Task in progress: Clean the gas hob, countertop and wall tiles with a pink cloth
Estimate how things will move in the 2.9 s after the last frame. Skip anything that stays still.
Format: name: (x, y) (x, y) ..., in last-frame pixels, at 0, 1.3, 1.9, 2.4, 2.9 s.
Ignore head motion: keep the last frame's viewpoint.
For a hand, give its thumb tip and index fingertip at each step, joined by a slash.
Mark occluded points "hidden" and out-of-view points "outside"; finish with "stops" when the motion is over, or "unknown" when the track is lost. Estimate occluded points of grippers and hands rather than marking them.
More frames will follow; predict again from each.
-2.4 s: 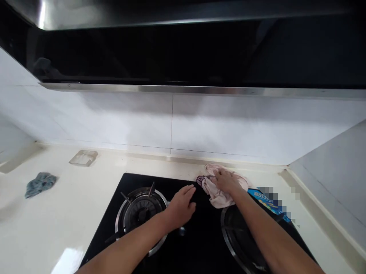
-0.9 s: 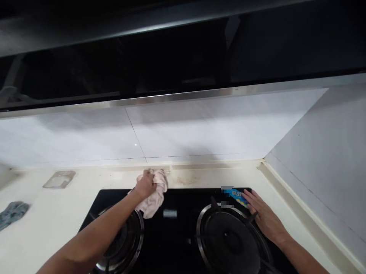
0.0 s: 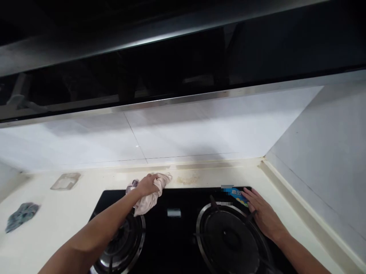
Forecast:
pink cloth: (149, 193) (151, 186) (185, 187) (178, 187) (183, 188)
left hand: (160, 190)/(162, 177) (168, 187)/(166, 175) (200, 190)/(194, 174) (189, 204)/(177, 185) (190, 220)/(182, 203)
right hand: (248, 204)/(241, 194) (248, 206)/(241, 195) (250, 205)/(243, 195) (206, 175)/(200, 173) (189, 180)/(183, 176)

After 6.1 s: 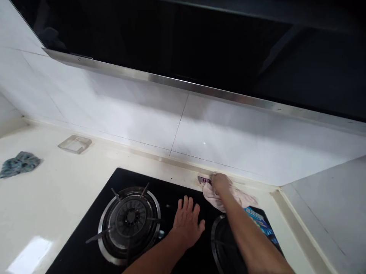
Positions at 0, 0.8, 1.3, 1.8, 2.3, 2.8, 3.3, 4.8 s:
pink cloth: (225, 193) (227, 193) (222, 194) (173, 180) (252, 202) (211, 193) (168, 179) (59, 234)
left hand: (205, 222)/(198, 206) (205, 222)/(197, 206) (205, 222)/(197, 206) (198, 222)/(197, 206) (204, 219)/(195, 204) (140, 226)/(146, 210) (46, 246)/(56, 223) outside
right hand: (209, 178)/(213, 175) (206, 176)/(208, 177) (207, 185)/(207, 182) (162, 180)/(162, 174) (236, 195)/(237, 189) (203, 186)/(204, 180) (152, 171)/(160, 166) (54, 245)/(58, 225)

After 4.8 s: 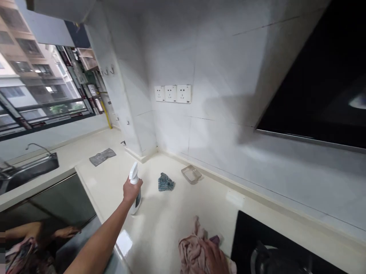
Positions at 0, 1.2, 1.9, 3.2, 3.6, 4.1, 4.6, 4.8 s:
pink cloth: (200, 253) (197, 230) stops
white spray bottle: (135, 192) outside outside outside outside outside outside outside
left hand: (141, 180)/(138, 180) outside unknown
right hand: (201, 263)/(200, 243) outside outside outside outside outside outside outside

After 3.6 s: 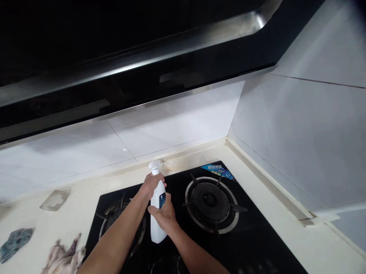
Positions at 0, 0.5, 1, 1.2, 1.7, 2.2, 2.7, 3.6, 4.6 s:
white spray bottle: (158, 203) (157, 208) (163, 205) (163, 205) (165, 203) (158, 209) (155, 213) (154, 223) outside
left hand: (166, 178)/(162, 177) (166, 181)/(162, 175) (179, 181)/(173, 177) (179, 181)/(173, 178) (179, 180)/(175, 176) (169, 182)/(164, 176) (165, 186)/(159, 181) (165, 196)/(160, 193) (30, 261)/(31, 247)
right hand: (152, 208)/(160, 199) (151, 212)/(159, 201) (157, 205)/(166, 198) (157, 205)/(166, 198) (159, 204)/(169, 195) (152, 213)/(160, 201) (149, 217)/(157, 205) (148, 226)/(157, 212) outside/(52, 264)

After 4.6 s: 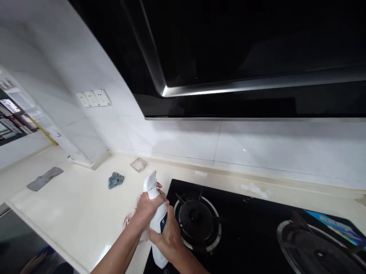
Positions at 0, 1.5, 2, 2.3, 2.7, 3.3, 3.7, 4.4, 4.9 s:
white spray bottle: (158, 221) (153, 228) (118, 219) (109, 206) (111, 186) (116, 175) (127, 184) (78, 205) (72, 201)
left hand: (167, 197)/(160, 187) (157, 242)/(154, 224) (126, 213)/(123, 197) (105, 195)/(107, 179) (114, 171)/(115, 165) (117, 164)/(117, 159) (122, 181)/(127, 167) (86, 199)/(90, 189) (74, 202)/(74, 198)

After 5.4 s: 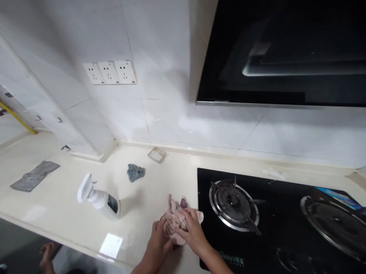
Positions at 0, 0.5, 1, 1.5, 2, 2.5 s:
pink cloth: (180, 221) (195, 230) (202, 256) (205, 243) (214, 231) (195, 234)
left hand: (171, 238)/(168, 219) (178, 236)/(179, 229) (172, 256)/(173, 255) (190, 241)/(182, 215) (152, 206)/(152, 210) (162, 216)/(162, 212)
right hand: (180, 229)/(178, 215) (206, 242)/(197, 232) (190, 224)/(190, 225) (219, 224)/(211, 218) (267, 236)/(253, 225) (212, 242)/(212, 224)

